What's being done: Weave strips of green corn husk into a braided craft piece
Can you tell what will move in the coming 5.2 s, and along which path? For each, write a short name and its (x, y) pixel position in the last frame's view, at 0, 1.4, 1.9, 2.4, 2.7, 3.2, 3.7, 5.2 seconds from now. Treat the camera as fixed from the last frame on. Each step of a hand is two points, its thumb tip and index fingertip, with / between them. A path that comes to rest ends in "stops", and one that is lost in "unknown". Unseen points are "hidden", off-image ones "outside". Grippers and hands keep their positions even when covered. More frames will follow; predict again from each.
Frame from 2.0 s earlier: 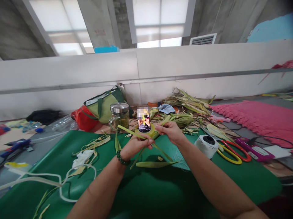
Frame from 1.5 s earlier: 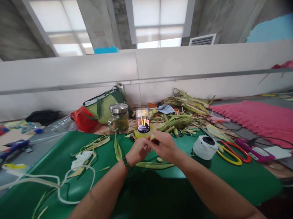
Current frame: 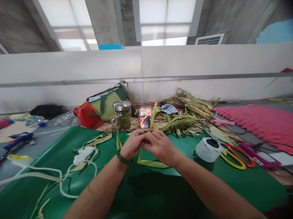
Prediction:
left hand: (155, 135)/(156, 132) (152, 135)/(153, 135) (156, 134)/(155, 140) (154, 130)/(148, 141) (153, 130)/(149, 138) (156, 133)/(150, 142) (158, 134)/(152, 141) (157, 138)/(153, 142)
right hand: (144, 143)/(144, 144) (154, 138)/(152, 141) (153, 134)/(154, 138) (154, 133)/(155, 135) (154, 130)/(158, 133) (166, 120)/(173, 119) (162, 121)/(163, 123) (156, 135)/(159, 139)

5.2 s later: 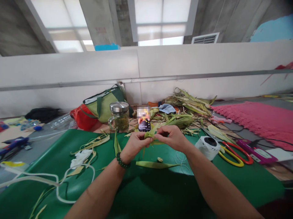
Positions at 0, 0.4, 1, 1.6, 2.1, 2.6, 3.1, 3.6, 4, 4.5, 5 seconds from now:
left hand: (155, 139)/(151, 143) (154, 140)/(147, 145) (160, 147)/(161, 148) (159, 145)/(154, 148) (155, 133)/(152, 146) (155, 134)/(148, 148) (158, 146)/(157, 151) (157, 138)/(152, 145) (157, 139)/(150, 146) (154, 134)/(149, 139) (153, 132)/(147, 138)
right hand: (154, 136)/(157, 140) (152, 136)/(154, 141) (150, 137)/(145, 139) (151, 134)/(153, 136) (155, 130)/(156, 134) (163, 123)/(163, 126) (148, 139)/(150, 143) (155, 138)/(156, 137) (158, 137)/(158, 139) (153, 138)/(152, 139) (155, 135)/(156, 138)

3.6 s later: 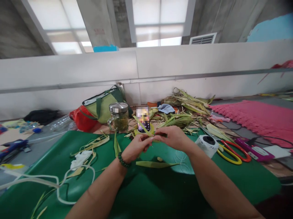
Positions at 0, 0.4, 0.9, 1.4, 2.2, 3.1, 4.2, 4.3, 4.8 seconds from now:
woven green corn husk strips: (150, 133) (151, 135) (149, 132) (149, 134) (152, 134) (152, 133) (156, 136) stops
left hand: (157, 137)/(152, 144) (156, 138)/(150, 145) (153, 134)/(149, 139) (152, 132)/(146, 137) (156, 141)/(157, 140) (156, 137)/(153, 133) (155, 147)/(151, 127) (155, 147)/(151, 127) (157, 149)/(152, 129)
right hand: (154, 137)/(155, 137) (158, 137)/(158, 139) (152, 138)/(151, 138) (155, 135)/(156, 138) (156, 134)/(156, 135) (152, 139)/(151, 130) (156, 145)/(155, 143) (155, 145)/(155, 143) (156, 140)/(160, 138)

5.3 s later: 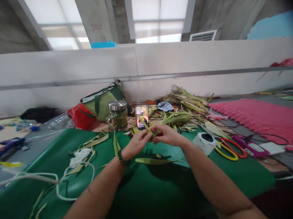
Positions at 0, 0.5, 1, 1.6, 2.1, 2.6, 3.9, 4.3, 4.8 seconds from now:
left hand: (155, 133)/(157, 135) (155, 139)/(155, 138) (154, 133)/(153, 140) (155, 134)/(154, 130) (156, 136)/(154, 143) (154, 138)/(153, 144) (152, 130)/(155, 140) (153, 133)/(150, 139) (153, 135)/(150, 137)
right hand: (152, 141)/(150, 135) (153, 142)/(152, 136) (154, 135)/(154, 134) (153, 132)/(153, 132) (153, 131)/(153, 129) (154, 129)/(154, 121) (157, 129)/(156, 130) (150, 139)/(155, 142) (152, 139)/(156, 144)

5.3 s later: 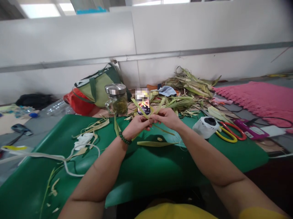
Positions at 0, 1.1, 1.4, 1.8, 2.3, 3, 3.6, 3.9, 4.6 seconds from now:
woven green corn husk strips: (151, 116) (144, 114) (147, 115) (146, 115) (151, 115) (153, 120) (153, 122) (148, 120) (148, 115)
left hand: (156, 121)/(155, 124) (148, 112)/(148, 113) (152, 113)/(150, 115) (150, 111)/(150, 113) (153, 116)/(152, 118) (158, 124)/(157, 129) (157, 125)/(156, 130) (153, 119)/(153, 123) (153, 114)/(151, 112)
right hand: (151, 115)/(154, 120) (151, 114)/(155, 119) (146, 123)/(150, 130) (144, 123)/(149, 129) (153, 120)/(157, 124) (156, 109)/(158, 113) (155, 125)/(157, 128) (159, 111)/(158, 114) (146, 122)/(150, 128)

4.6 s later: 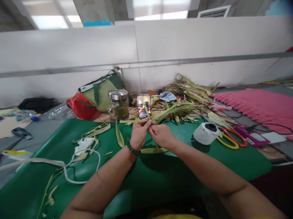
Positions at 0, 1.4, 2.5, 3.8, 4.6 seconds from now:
woven green corn husk strips: (150, 120) (151, 121) (152, 120) (168, 114) (164, 129)
glass tea mug with metal lid: (119, 105) (119, 105) (119, 105) (119, 105) (106, 104)
left hand: (155, 120)/(153, 118) (157, 121)/(155, 126) (156, 125)/(157, 128) (104, 109)/(101, 113) (96, 103)/(97, 109)
right hand: (148, 127)/(151, 133) (158, 125)/(161, 130) (155, 118)/(160, 126) (163, 110)/(169, 117) (160, 128)/(163, 130)

